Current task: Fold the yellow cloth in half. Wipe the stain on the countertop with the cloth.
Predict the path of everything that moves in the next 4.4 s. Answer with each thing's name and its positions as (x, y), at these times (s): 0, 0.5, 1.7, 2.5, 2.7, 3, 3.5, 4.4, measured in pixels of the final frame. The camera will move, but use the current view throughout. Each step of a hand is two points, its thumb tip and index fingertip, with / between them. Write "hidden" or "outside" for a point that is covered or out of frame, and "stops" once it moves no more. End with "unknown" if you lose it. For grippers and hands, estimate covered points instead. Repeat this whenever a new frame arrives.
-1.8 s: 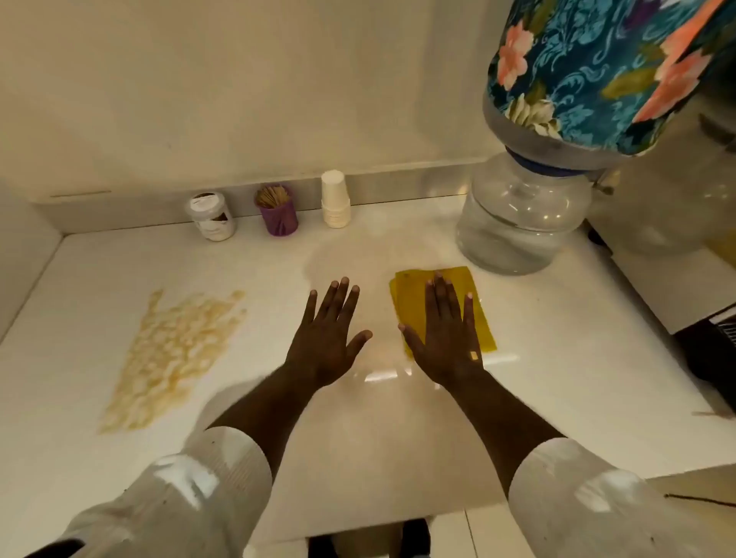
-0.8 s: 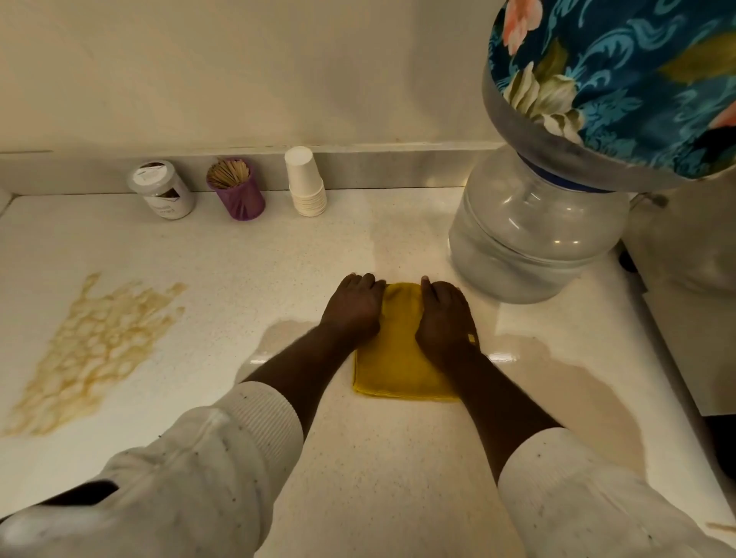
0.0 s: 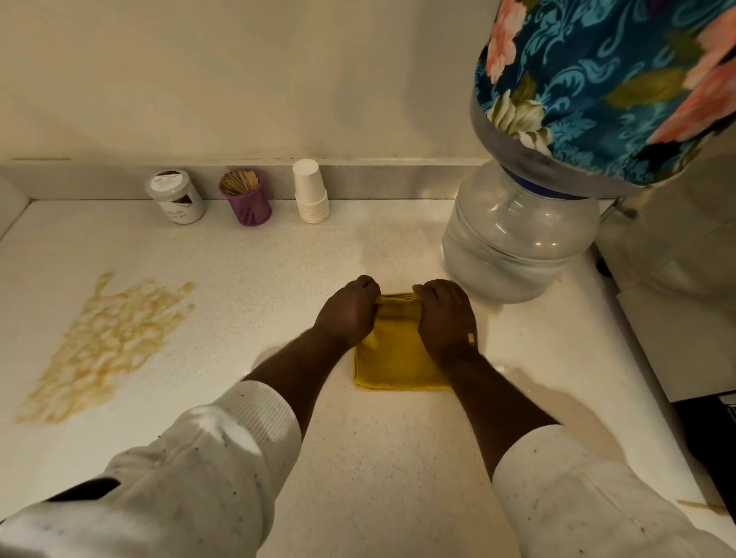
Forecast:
yellow cloth: (406, 339) (361, 339) (33, 437) (136, 370) (143, 369) (145, 367) (146, 355) (123, 321)
left hand: (372, 304)/(373, 301) (325, 304)/(331, 296) outside/(18, 371) (91, 352)/(94, 319) (88, 346)/(95, 317) (70, 335)/(73, 303) (42, 331)/(43, 299) (40, 331)/(42, 300)
right hand: (425, 307)/(421, 290) (393, 302)/(382, 286) (106, 398)/(75, 368) (139, 355)/(145, 340) (133, 364)/(149, 350) (111, 361)/(144, 324) (112, 343)/(151, 305) (83, 318)/(124, 281)

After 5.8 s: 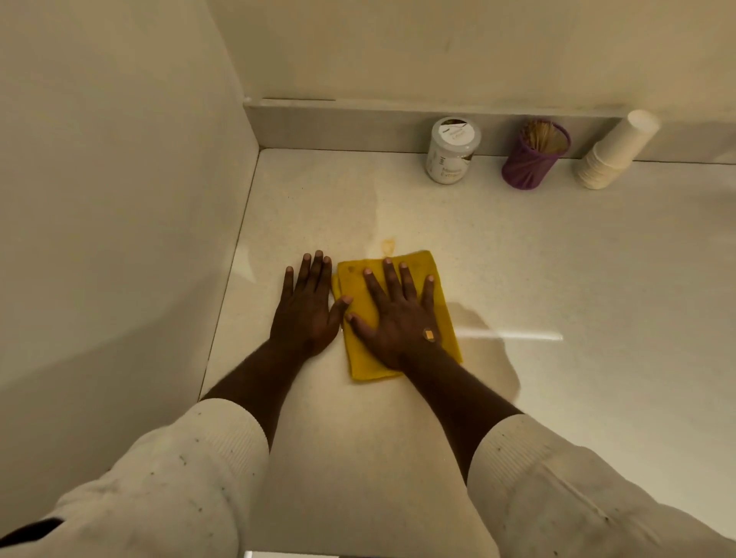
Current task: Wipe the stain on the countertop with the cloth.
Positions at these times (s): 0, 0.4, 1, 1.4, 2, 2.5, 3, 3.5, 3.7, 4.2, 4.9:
yellow cloth: (397, 314) (399, 274) (442, 309) (387, 347) (453, 359) (480, 305) (424, 266) (370, 335) (387, 362) (517, 380) (571, 323)
left hand: (344, 298)/(324, 260) (344, 295)/(324, 258) (343, 293)/(321, 256) (321, 326)/(300, 285) (348, 326)/(326, 285) (353, 300)/(329, 263) (353, 299)/(328, 261) (337, 290)/(306, 257) (356, 318)/(330, 279) (426, 359)/(408, 309) (529, 325)/(502, 286)
right hand: (351, 311)/(373, 267) (358, 271)/(382, 230) (401, 299)/(432, 262) (341, 346)/(371, 296) (409, 348)/(439, 305) (440, 289)/(472, 257) (383, 257)/(414, 224) (322, 337)/(345, 288) (341, 362)/(365, 312) (473, 363)/(507, 323) (535, 313)/(552, 273)

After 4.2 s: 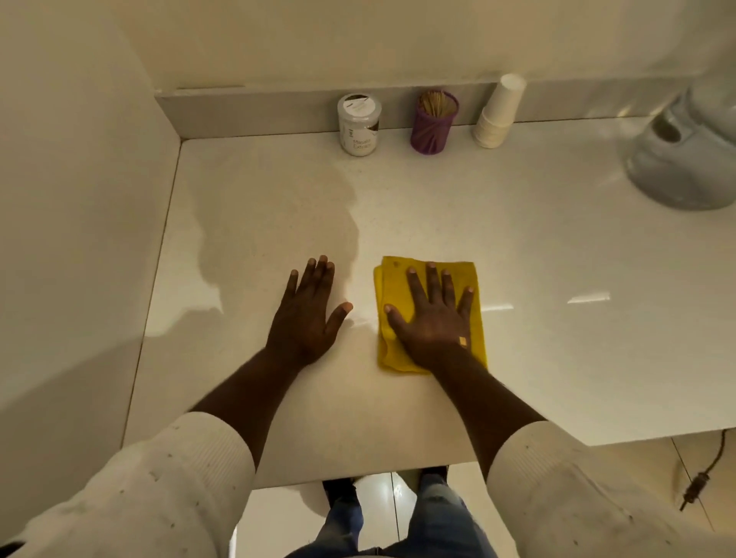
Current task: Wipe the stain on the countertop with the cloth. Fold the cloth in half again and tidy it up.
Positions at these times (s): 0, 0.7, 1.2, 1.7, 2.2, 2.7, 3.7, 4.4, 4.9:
yellow cloth: (430, 314) (474, 261) (487, 289) (480, 294) (490, 298) (525, 290) (675, 256) (601, 240) (588, 242)
left hand: (346, 304)/(327, 265) (435, 265)/(410, 236) (445, 270)/(433, 248) (445, 270)/(438, 250) (448, 264)/(447, 252) (504, 255)/(499, 249) (647, 230)/(642, 212) (566, 205)/(558, 192) (567, 207)/(553, 178)
right hand: (391, 305)/(418, 267) (440, 255)/(455, 221) (450, 289)/(454, 252) (485, 264)/(477, 231) (512, 256)/(501, 252) (582, 252)/(562, 240) outside/(721, 204) (629, 203)/(621, 192) (580, 217)/(587, 188)

